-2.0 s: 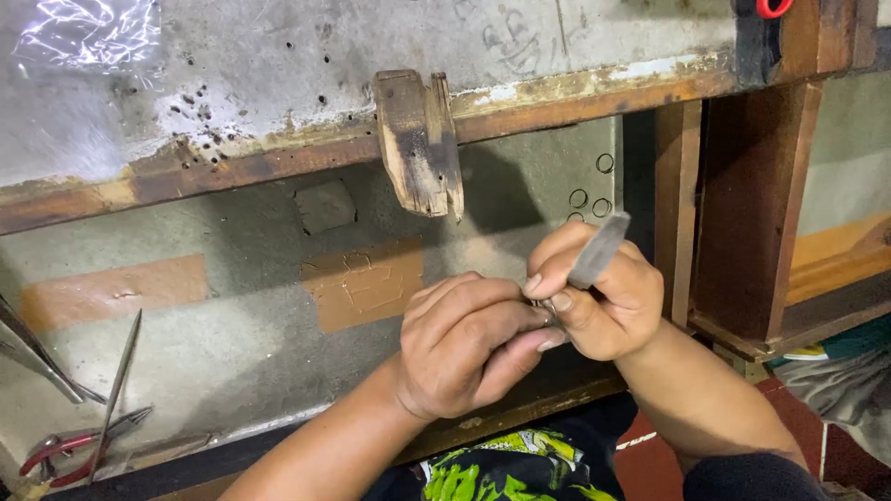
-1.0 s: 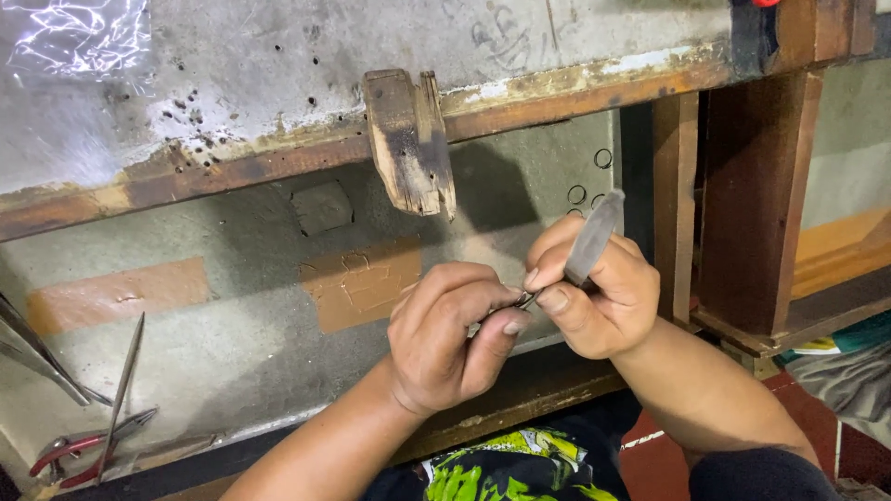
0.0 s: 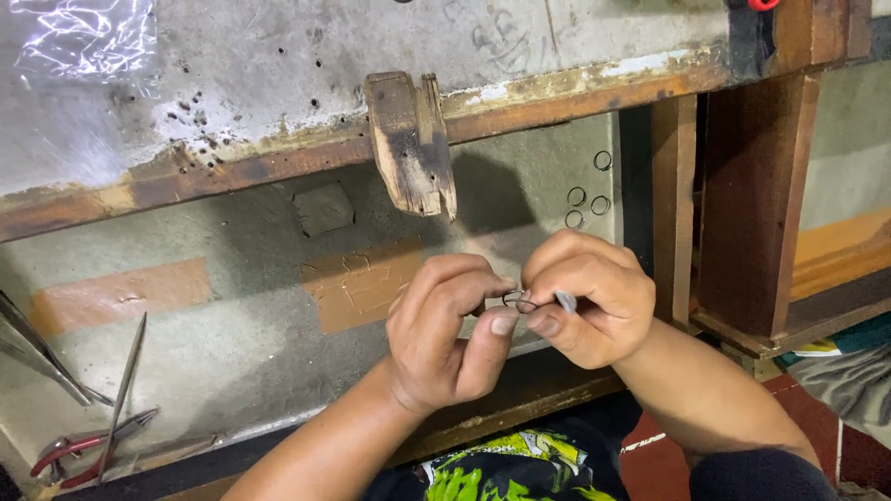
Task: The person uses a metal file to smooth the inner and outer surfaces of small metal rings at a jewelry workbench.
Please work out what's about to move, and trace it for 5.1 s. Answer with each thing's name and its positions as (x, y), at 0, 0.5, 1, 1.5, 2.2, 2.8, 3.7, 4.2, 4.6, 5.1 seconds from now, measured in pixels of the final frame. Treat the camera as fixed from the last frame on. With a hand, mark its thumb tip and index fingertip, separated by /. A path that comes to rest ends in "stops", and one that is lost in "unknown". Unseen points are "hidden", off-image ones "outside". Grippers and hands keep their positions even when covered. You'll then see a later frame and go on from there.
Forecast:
flat tapered metal file: (568, 301) (549, 288) (659, 226) (755, 107) (668, 121) (631, 148) (494, 226) (485, 266) (496, 280) (515, 316)
small dark metal ring: (519, 302) (521, 295) (563, 275) (606, 255) stops
small dark metal ring: hidden hidden hidden hidden hidden hidden (437, 335) (478, 372) stops
left hand: (500, 310)/(508, 282) (506, 303)/(519, 292) (467, 280)/(468, 252) (452, 275)/(450, 245) outside (471, 45)/(439, 45) (426, 326)/(421, 325) (481, 370)/(483, 377) (462, 394)/(479, 366) (465, 392)/(479, 375)
right hand: (522, 308)/(525, 304) (521, 299)/(520, 298) (621, 229)/(609, 211) (681, 185)/(661, 170) (641, 184)/(622, 168) (621, 189)/(604, 183) (508, 287)/(496, 274) (489, 358)/(476, 351) (486, 360)/(490, 354) (477, 370)/(498, 363)

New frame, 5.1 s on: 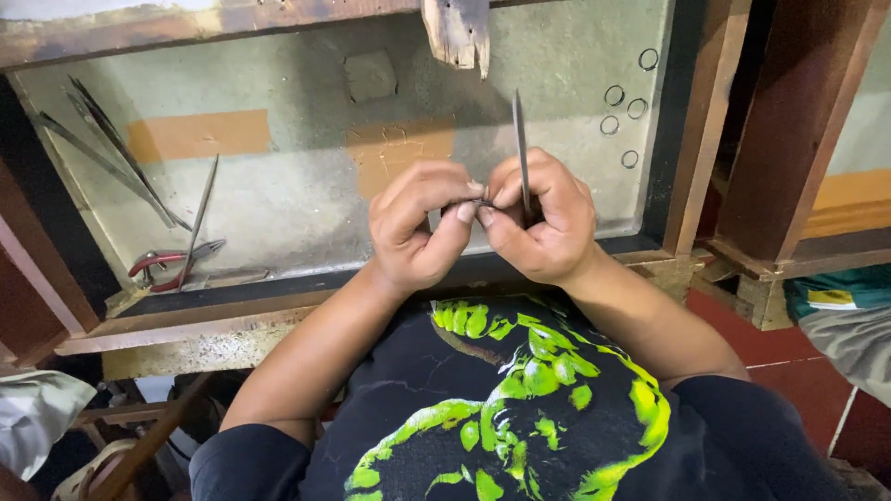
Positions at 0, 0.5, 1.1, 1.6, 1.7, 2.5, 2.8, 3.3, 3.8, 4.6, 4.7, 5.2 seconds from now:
flat tapered metal file: (522, 160) (502, 164) (485, 173) (493, 189) (489, 197) (466, 231) (481, 224) (516, 205) (516, 113) (530, 105) (527, 106) (518, 102)
small dark metal ring: (482, 202) (479, 198) (477, 205) (482, 208) hidden hidden hidden (494, 235) (498, 213) (484, 84) (484, 86) (476, 86)
left hand: (468, 199)/(481, 188) (463, 194)/(470, 190) (461, 196)/(464, 195) (468, 202)/(474, 195) (466, 207)/(470, 208) (478, 220)/(484, 241) (479, 223)/(486, 238) (481, 234)/(493, 219) (486, 206)/(490, 189) (494, 82)/(494, 82) (493, 86)/(491, 85) (485, 83)/(483, 87)
right hand: (483, 203)/(501, 201) (482, 196)/(496, 202) (485, 193)/(489, 209) (493, 190)/(499, 206) (497, 194)/(502, 209) (486, 228)/(497, 228) (491, 229)/(506, 224) (495, 241)/(507, 232) (504, 208)/(503, 194) (560, 174)/(553, 136) (560, 173)/(555, 137) (552, 166)/(548, 132)

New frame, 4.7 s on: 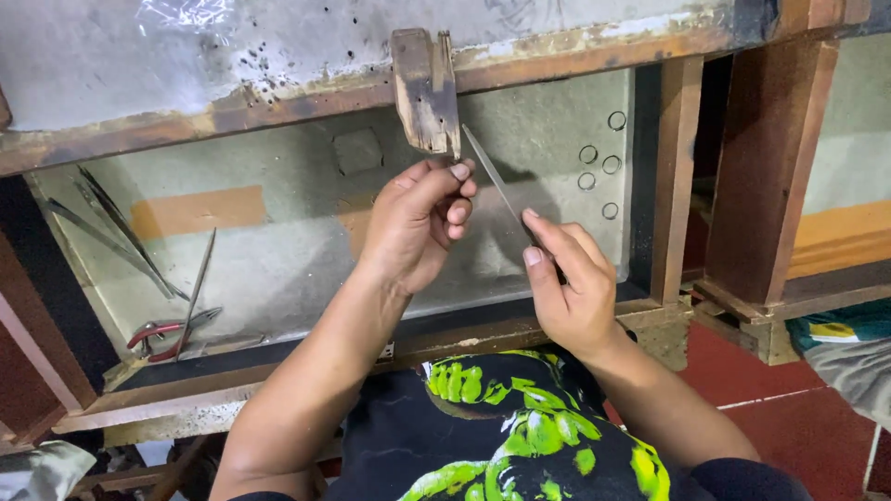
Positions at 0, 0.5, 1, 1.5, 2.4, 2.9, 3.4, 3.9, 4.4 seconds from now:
flat tapered metal file: (500, 186) (491, 183) (492, 189) (500, 192) (475, 163) (464, 160) (450, 145) (480, 158) (472, 162)
small dark metal ring: (459, 168) (452, 170) (449, 165) (452, 165) (454, 164) (455, 161) (452, 159) stops
left hand: (467, 169)/(466, 167) (459, 167)/(458, 170) (454, 166)/(454, 166) (453, 163)/(452, 170) (447, 163)/(454, 163) (447, 165)/(453, 161) (444, 160)/(445, 170) (444, 157)/(441, 168) (445, 152)/(444, 166)
right hand: (535, 246)/(528, 213) (527, 239)/(520, 209) (531, 242)/(520, 214) (532, 244)/(526, 216) (521, 220)/(508, 195) (512, 212)/(495, 188) (505, 198)/(489, 174) (529, 219)/(521, 190) (525, 216)/(512, 191)

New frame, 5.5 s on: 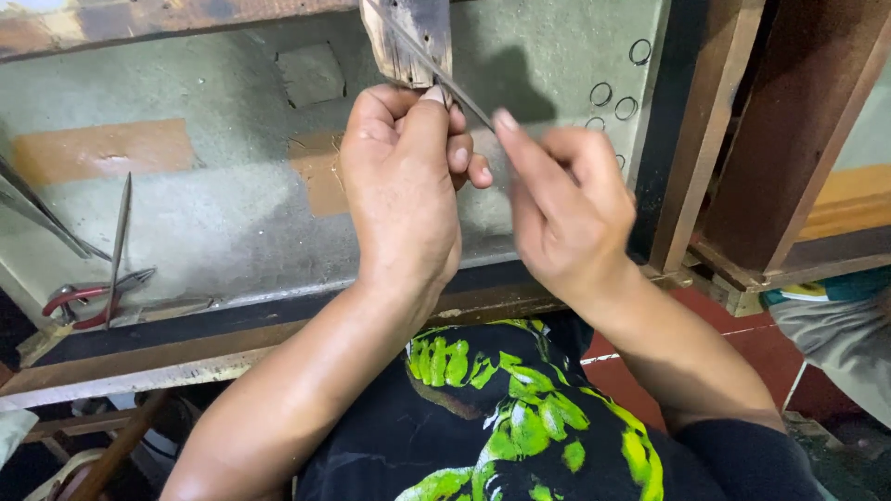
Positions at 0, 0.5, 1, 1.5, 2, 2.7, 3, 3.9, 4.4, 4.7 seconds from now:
flat tapered metal file: (445, 79) (424, 61) (424, 61) (417, 57) (423, 61) (456, 90) (420, 59) (428, 65) (421, 61) (511, 101)
right hand: (530, 151)/(510, 125) (504, 130)/(484, 98) (509, 122)/(484, 92) (498, 118)/(475, 87) (506, 119)/(482, 88) (537, 147)/(519, 120) (497, 111)/(470, 74) (497, 113)/(478, 81) (495, 108)/(468, 74) (558, 179)/(556, 130)

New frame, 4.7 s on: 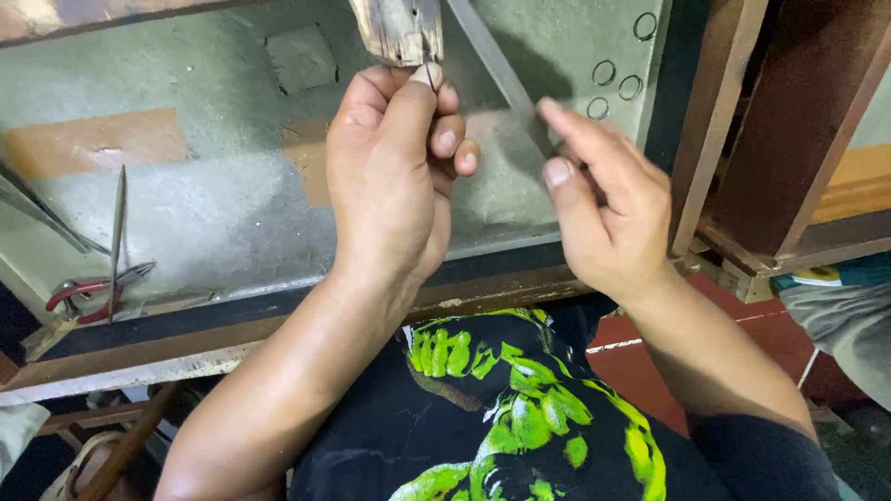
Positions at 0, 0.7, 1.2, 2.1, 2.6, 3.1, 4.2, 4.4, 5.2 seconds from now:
flat tapered metal file: (504, 78) (480, 104) (474, 106) (515, 113) (487, 116) (478, 110) (520, 135) (501, 133) (508, 131)
small dark metal ring: (429, 75) (424, 75) (421, 81) (419, 66) (417, 64) (413, 60) (435, 95) (431, 89) (427, 86)
left hand: (428, 81)/(416, 94) (427, 82)/(399, 100) (412, 106)/(392, 110) (430, 84)/(410, 111) (427, 78)/(406, 121) (424, 77)/(399, 125) (440, 109)/(450, 123) (434, 98)/(444, 116) (425, 89)/(434, 122)
right hand: (554, 160)/(551, 108) (525, 181)/(520, 139) (521, 178)/(514, 144) (547, 184)/(546, 144) (536, 191)/(529, 158) (520, 184)/(513, 146) (542, 202)/(542, 164) (530, 197)/(525, 158) (541, 193)/(533, 158)

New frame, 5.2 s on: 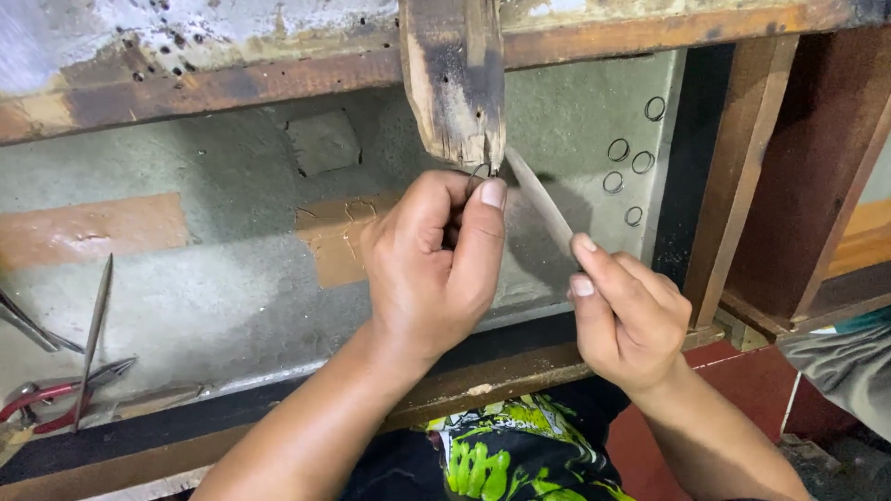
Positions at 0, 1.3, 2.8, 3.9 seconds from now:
flat tapered metal file: (546, 212) (550, 204) (526, 167) (507, 169)
left hand: (481, 182)/(487, 213) (486, 189)/(467, 226) stops
right hand: (584, 275)/(577, 240) (591, 270)/(592, 233) (573, 235)/(569, 204) (555, 246)/(549, 210)

